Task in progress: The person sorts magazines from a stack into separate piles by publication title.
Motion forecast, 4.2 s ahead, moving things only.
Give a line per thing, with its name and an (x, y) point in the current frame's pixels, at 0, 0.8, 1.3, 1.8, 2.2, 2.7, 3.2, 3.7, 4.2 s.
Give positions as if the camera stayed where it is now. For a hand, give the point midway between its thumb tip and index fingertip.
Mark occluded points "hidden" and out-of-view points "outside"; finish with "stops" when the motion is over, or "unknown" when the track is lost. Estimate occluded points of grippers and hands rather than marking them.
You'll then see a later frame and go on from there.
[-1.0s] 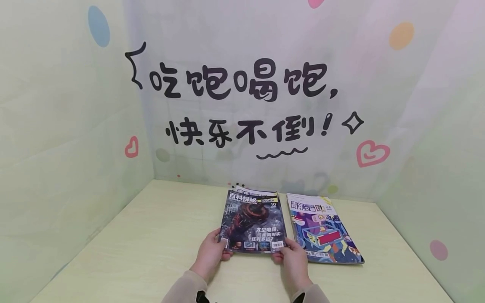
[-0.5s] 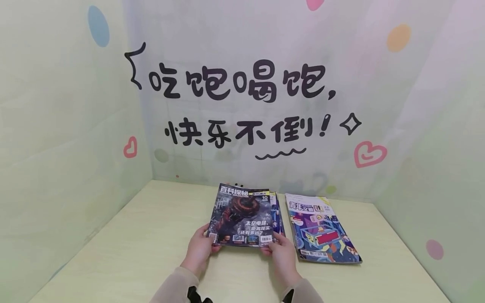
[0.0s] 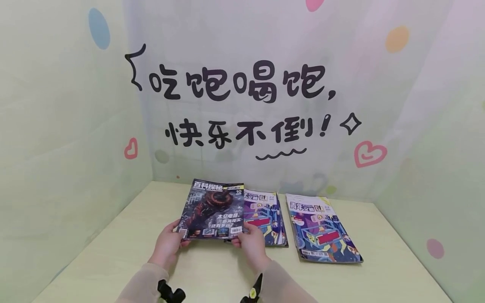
dark science magazine: (213, 208) (195, 209) stops
left hand: (175, 225) (156, 224) (152, 225) unknown
right hand: (234, 228) (212, 229) (207, 233) (222, 232) (246, 230) (266, 232) (272, 236) stops

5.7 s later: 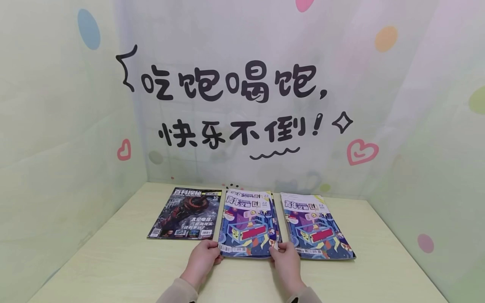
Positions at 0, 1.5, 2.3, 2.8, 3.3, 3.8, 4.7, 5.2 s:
colorful cartoon magazine: (247, 225) (247, 227) (249, 225) (261, 219) (290, 216) (310, 223) (315, 230) (316, 230)
left hand: (211, 246) (211, 244) (213, 242) (226, 236) (257, 233) (280, 240) (287, 250) (285, 249)
right hand: (266, 245) (268, 248) (270, 246) (286, 242) (317, 241) (338, 246) (344, 252) (346, 252)

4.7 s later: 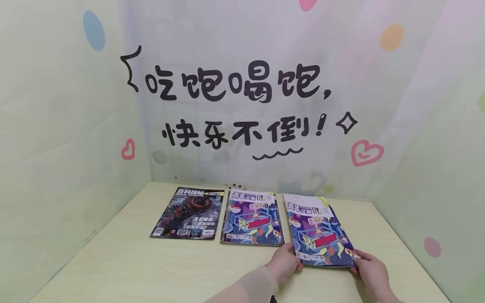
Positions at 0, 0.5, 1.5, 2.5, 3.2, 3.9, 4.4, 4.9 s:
colorful cartoon magazine: (252, 217) (252, 217) (252, 217) (252, 217) (241, 219) (240, 218) stops
left hand: (289, 252) (287, 251) (238, 230) (218, 233) (218, 235) (218, 235) (219, 233) (220, 232)
right hand: (347, 254) (349, 254) (282, 230) (268, 239) stops

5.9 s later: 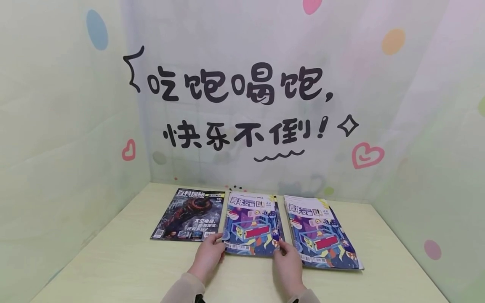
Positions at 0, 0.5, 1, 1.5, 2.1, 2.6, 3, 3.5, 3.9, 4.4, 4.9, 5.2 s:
colorful cartoon magazine: (252, 225) (251, 228) (251, 228) (250, 227) (249, 230) (249, 228) (257, 220) (289, 226) (312, 230) (322, 240) (324, 243) (325, 244)
left hand: (215, 239) (215, 240) (215, 240) (216, 241) (214, 242) (215, 240) (223, 237) (256, 238) (281, 247) (295, 256) (297, 261) (291, 262)
right hand: (269, 244) (270, 245) (271, 243) (270, 240) (268, 244) (270, 244) (280, 240) (314, 247) (339, 253) (352, 261) (352, 264) (352, 260)

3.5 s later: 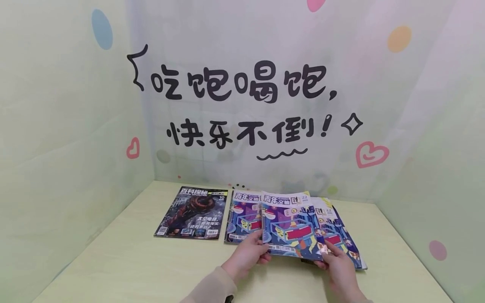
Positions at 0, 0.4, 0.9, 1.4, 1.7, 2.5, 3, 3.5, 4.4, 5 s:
colorful cartoon magazine: (291, 225) (315, 229) (324, 240) (326, 243) stops
left hand: (258, 237) (283, 245) (297, 255) (299, 260) (293, 260) (248, 231) (225, 227) (222, 232) (222, 230) (220, 234)
right hand: (316, 246) (342, 252) (355, 260) (355, 264) (355, 259) (296, 227) (277, 231) (270, 236) stops

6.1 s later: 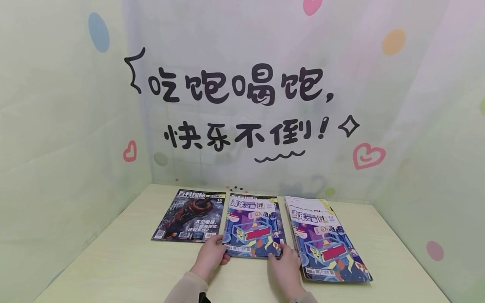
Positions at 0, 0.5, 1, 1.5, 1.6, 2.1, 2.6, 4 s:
colorful cartoon magazine: (252, 228) (252, 228) (251, 228) (251, 228) (251, 228) (252, 229) (254, 230) (286, 225)
left hand: (216, 241) (216, 242) (216, 243) (217, 243) (217, 243) (218, 243) (218, 244) (251, 243)
right hand: (268, 248) (271, 243) (270, 241) (272, 239) (271, 239) (272, 244) (273, 247) (313, 249)

